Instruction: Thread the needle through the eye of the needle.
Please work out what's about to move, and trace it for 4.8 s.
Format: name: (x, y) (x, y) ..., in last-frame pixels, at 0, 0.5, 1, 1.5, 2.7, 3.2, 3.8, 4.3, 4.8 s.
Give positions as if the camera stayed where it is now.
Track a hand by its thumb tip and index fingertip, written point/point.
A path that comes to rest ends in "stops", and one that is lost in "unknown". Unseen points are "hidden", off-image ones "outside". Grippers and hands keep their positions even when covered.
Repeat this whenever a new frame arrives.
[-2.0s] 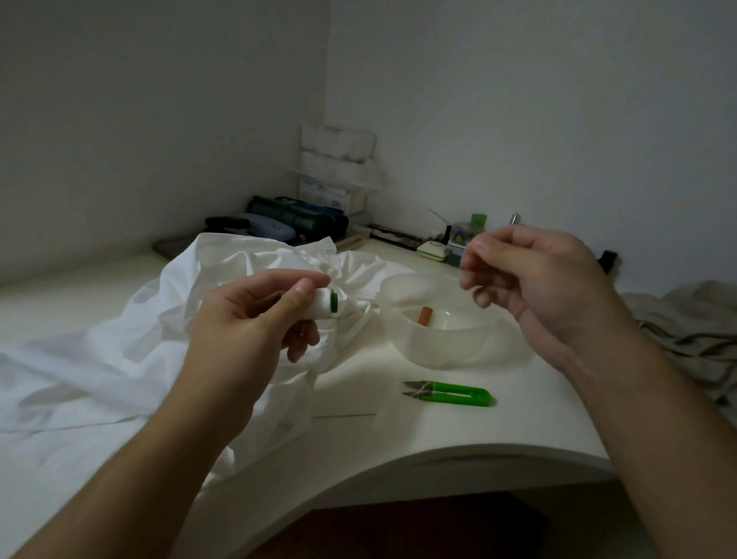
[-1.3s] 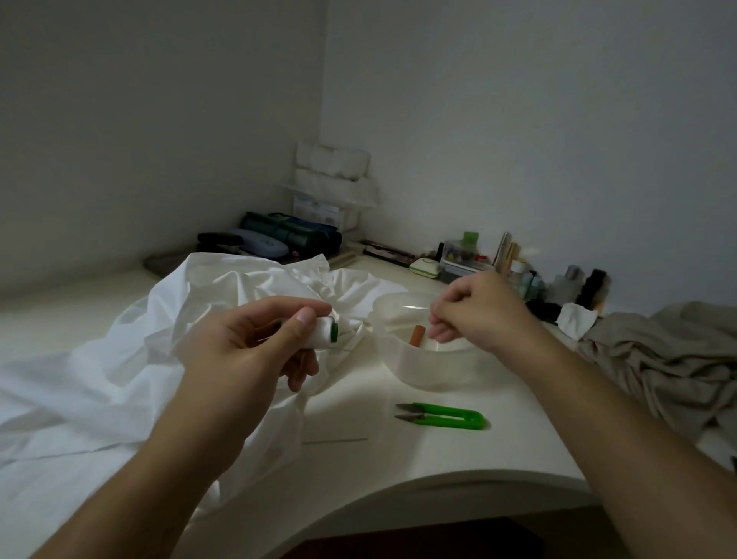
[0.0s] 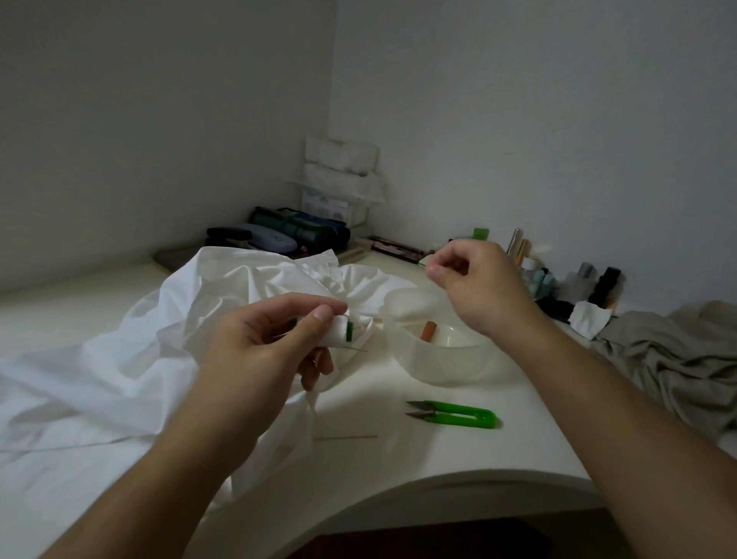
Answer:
white thread spool with green ends: (330, 331) (335, 334) (340, 342) (339, 326) (346, 344) (337, 331) (324, 310) (320, 322) (313, 317)
left hand: (321, 316)/(342, 315) (333, 321)/(353, 315) (341, 329)/(359, 326) (353, 347)/(357, 308) (343, 352)/(368, 353) (331, 335)/(352, 339) (320, 308)/(333, 323) (325, 312)/(332, 329) (333, 311)/(341, 333)
right hand: (429, 263)/(428, 268) (378, 305)/(361, 286) (364, 307)/(341, 290) (370, 326)/(355, 298) (378, 288)/(360, 304) (410, 278)/(391, 282) (443, 281)/(440, 289) (372, 313)/(362, 329) (399, 291)/(397, 309)

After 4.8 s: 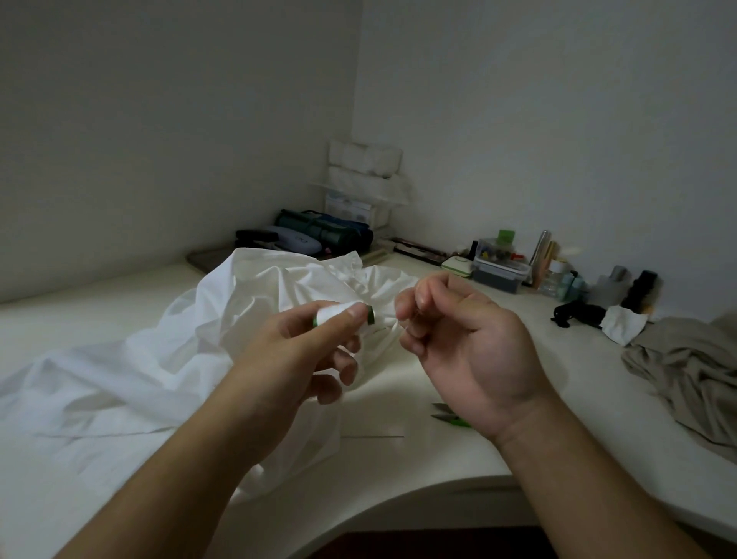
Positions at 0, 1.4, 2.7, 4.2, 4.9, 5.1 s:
white thread spool with green ends: (343, 317) (285, 288) (329, 294) (325, 302) (270, 282) (263, 277)
left hand: (362, 312)/(370, 333) (297, 276)/(302, 292) (339, 295)/(344, 291) (335, 293)/(343, 316) (276, 269)/(283, 289) (267, 263)/(282, 284)
right hand: (428, 293)/(426, 310) (453, 307)/(434, 323) (344, 354)/(340, 353) (366, 326)/(363, 329) (457, 324)/(450, 329) (461, 339)/(456, 351)

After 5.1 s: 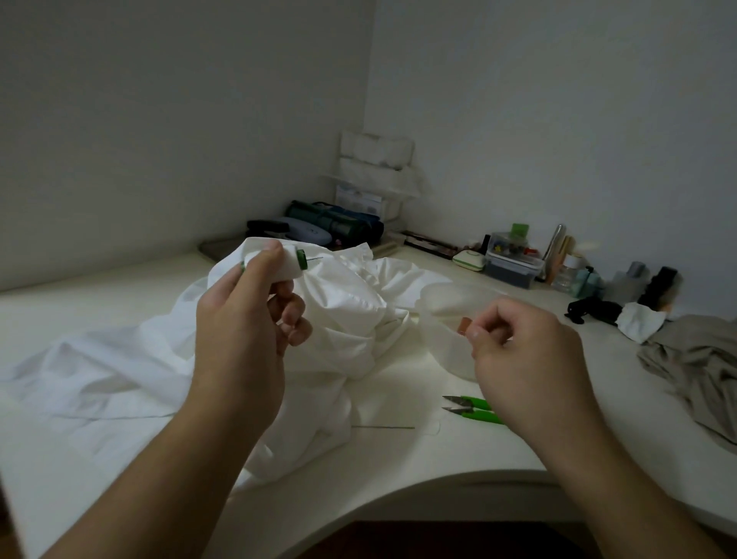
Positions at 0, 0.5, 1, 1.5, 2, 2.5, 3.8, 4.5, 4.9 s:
white thread spool with green ends: (276, 264) (327, 278) (308, 272) (280, 262) (298, 261) (356, 288) (298, 260) (315, 266) (320, 269)
green thread snips: (477, 410) (477, 410) (477, 410) (477, 410) (477, 410) (477, 410) (477, 410) (497, 407) (541, 383)
left hand: (281, 250)/(295, 271) (334, 269)/(343, 291) (315, 264)/(325, 282) (285, 251)/(296, 265) (301, 253)/(318, 263) (359, 292)/(368, 291) (301, 251)/(317, 259) (314, 254)/(329, 260) (321, 255)/(333, 264)
right hand: (474, 331)/(470, 343) (354, 325)/(362, 291) (448, 301)/(438, 309) (486, 340)/(481, 351) (518, 348)/(502, 357) (395, 344)/(400, 316) (478, 343)/(462, 360) (487, 412)/(473, 392) (528, 382)/(524, 374)

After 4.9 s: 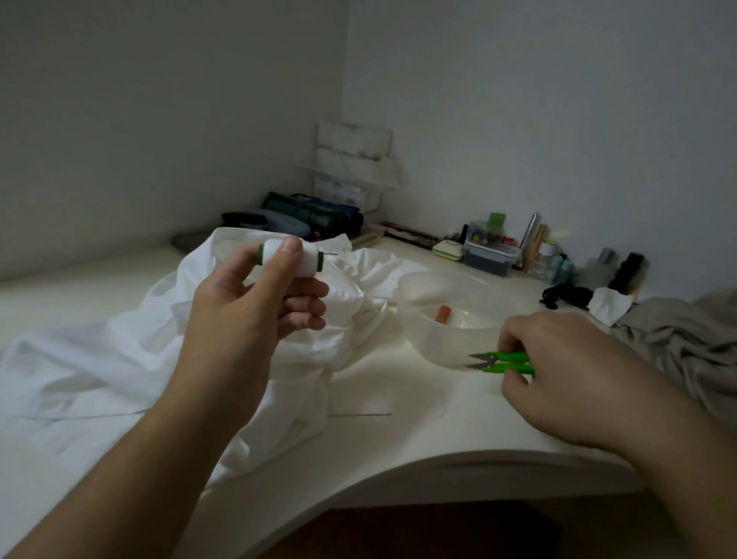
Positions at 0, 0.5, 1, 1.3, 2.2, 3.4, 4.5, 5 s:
white thread spool with green ends: (290, 257) (308, 263) (312, 265) (317, 270) (314, 271) (459, 309) (472, 319) (472, 319)
green thread snips: (509, 363) (421, 308) (397, 305) (397, 310) (465, 299) (463, 349) stops
length of white thread: hidden (358, 317) (355, 327) (354, 337) hidden (401, 381) hidden hidden
left hand: (290, 243)/(305, 253) (313, 255)/(322, 264) (319, 255)/(328, 268) (324, 262)/(332, 271) (316, 259)/(326, 265) (331, 303)/(341, 302) (304, 347)/(329, 341) (297, 333)/(320, 334)
right hand: (501, 365)/(497, 357) (414, 319)/(403, 305) (393, 310)/(384, 306) (392, 313)/(382, 309) (468, 303)/(455, 291) (461, 313)/(462, 311) (356, 406)/(347, 415) (334, 416)/(339, 406)

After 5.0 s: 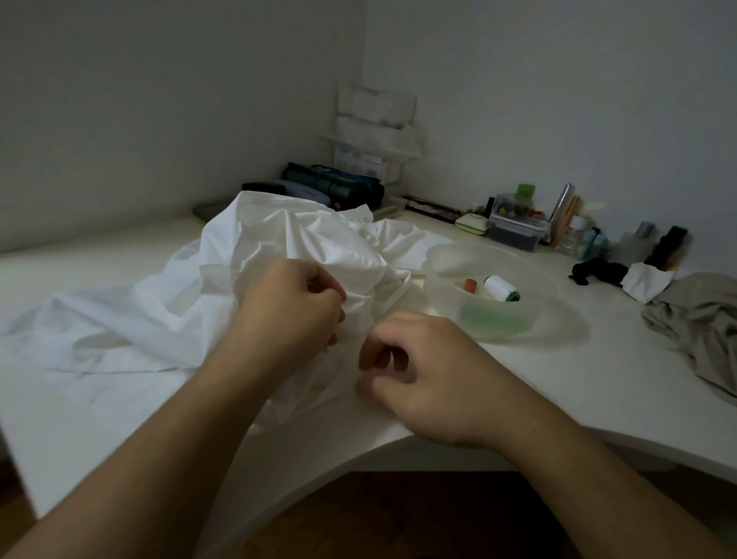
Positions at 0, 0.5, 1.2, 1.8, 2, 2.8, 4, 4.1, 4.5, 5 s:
long sewing needle: (386, 381) (386, 381) (386, 381) (386, 381) (386, 381) (386, 381) (386, 381) (386, 381) (386, 381) (420, 393)
length of white thread: hidden (370, 320) (407, 322) (408, 327) (402, 320) (399, 290) (391, 285) (397, 287) (456, 337) (446, 358)
left hand: (320, 298)/(344, 299) (346, 286)/(366, 285) (394, 292)/(395, 304) (380, 287)/(382, 300) (387, 289)/(388, 302) (405, 295)/(412, 296) (392, 271)/(395, 272) (388, 273)/(392, 276) (414, 345)/(414, 333) (445, 404)/(426, 392)
right hand: (358, 380)/(363, 370) (378, 332)/(373, 339) (431, 284)/(426, 292) (441, 293)/(429, 298) (412, 293)/(397, 313) (402, 279)/(395, 286) (395, 292)/(386, 294) (403, 289)/(395, 305) (454, 289)/(449, 304) (455, 292)/(452, 311)

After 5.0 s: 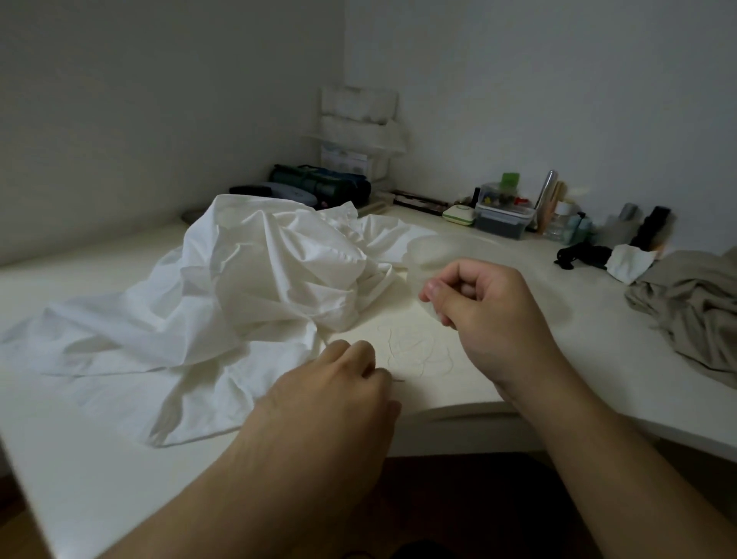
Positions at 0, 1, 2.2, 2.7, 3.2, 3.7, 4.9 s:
long sewing needle: (394, 380) (351, 239) (338, 241) stops
length of white thread: (421, 346) (402, 225) (358, 229) stops
left hand: (416, 389)/(402, 380) (352, 232)/(356, 232) (347, 242)/(352, 243) (350, 247)/(353, 245) stops
right hand: (428, 282)/(425, 300) (415, 222)/(406, 238) (368, 229)/(366, 238) (361, 228)/(361, 242) (363, 233)/(361, 242) stops

